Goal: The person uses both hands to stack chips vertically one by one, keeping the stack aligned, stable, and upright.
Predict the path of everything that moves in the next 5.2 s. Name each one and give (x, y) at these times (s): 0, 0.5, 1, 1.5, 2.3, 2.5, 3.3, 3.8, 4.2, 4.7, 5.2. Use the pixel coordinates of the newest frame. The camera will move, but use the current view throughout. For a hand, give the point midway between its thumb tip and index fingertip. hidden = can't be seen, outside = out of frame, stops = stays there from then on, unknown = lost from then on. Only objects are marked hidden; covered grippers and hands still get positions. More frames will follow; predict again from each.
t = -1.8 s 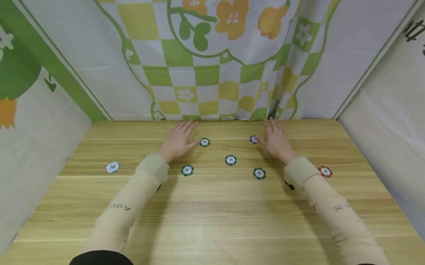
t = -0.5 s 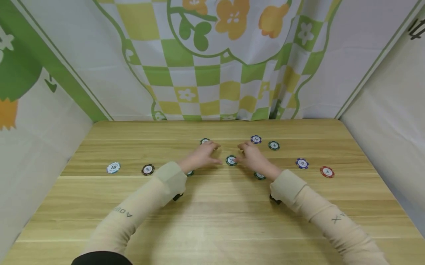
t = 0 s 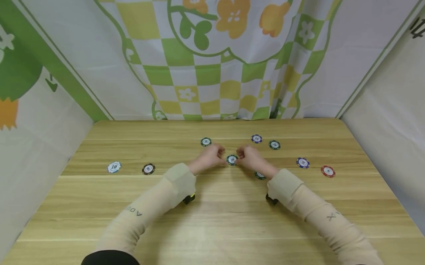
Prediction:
green poker chip: (232, 160) (231, 159) (231, 163) (230, 170) (228, 182) (228, 185) (228, 197) (228, 200) stops
left hand: (220, 156) (224, 159) (223, 163) (222, 170) (220, 182) (220, 185) (220, 196) (219, 199) stops
right hand: (230, 156) (228, 159) (227, 163) (226, 170) (225, 182) (225, 185) (225, 197) (227, 198) (231, 192) (242, 178) (251, 175)

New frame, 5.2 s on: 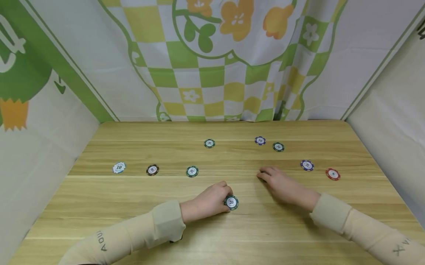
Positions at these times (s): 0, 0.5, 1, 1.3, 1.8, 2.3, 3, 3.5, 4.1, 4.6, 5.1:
green poker chip: (264, 181) (263, 184) (261, 192) (258, 196) (247, 201) (241, 201) (235, 202) stops
right hand: (255, 176) (254, 183) (251, 187) (248, 189) (243, 194) (238, 195) (233, 197) (231, 197) (231, 196) (235, 185) (244, 171)

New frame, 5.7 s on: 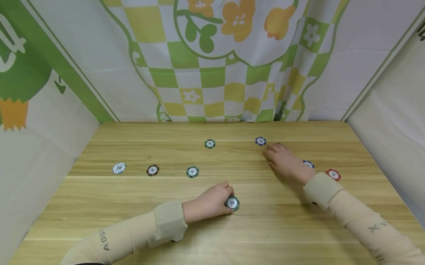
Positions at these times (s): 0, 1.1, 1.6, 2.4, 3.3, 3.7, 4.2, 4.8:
green poker chip: (278, 144) hidden (278, 153) (282, 160) (274, 174) (266, 179) (257, 186) (248, 193)
right hand: (259, 154) (268, 148) (271, 151) (274, 156) (267, 168) (261, 172) (252, 181) (245, 188)

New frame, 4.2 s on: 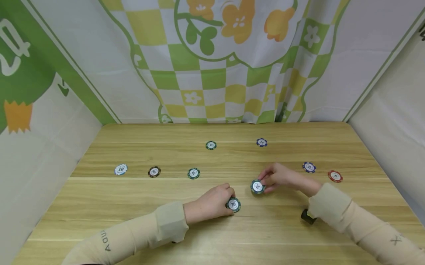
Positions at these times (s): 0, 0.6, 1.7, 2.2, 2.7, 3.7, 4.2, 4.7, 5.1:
green poker chip: (258, 187) (249, 194) (236, 203) stops
right hand: (253, 182) (246, 189) (235, 198) (233, 199) (233, 200) (253, 186) (270, 179) (284, 168) (291, 165)

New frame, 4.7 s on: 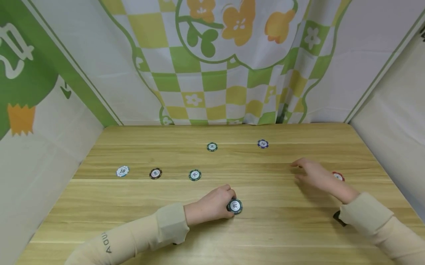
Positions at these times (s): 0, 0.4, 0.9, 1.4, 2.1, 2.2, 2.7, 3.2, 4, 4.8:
blue poker chip: (310, 169) (310, 169) (309, 168) (309, 170) (308, 175) (307, 176) (302, 181) (294, 186) (274, 190) (260, 193)
right hand: (285, 169) (293, 167) (298, 166) (298, 166) (297, 171) (297, 171) (293, 174) (287, 180) (270, 184) (255, 188)

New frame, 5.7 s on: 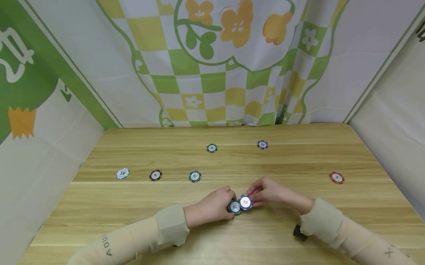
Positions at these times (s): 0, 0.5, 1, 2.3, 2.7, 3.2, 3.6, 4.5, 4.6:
blue poker chip: (246, 202) (240, 205) (236, 206) stops
right hand: (242, 196) (237, 198) (234, 200) (243, 190) (257, 184) (277, 179) (290, 175) (313, 171) (314, 172)

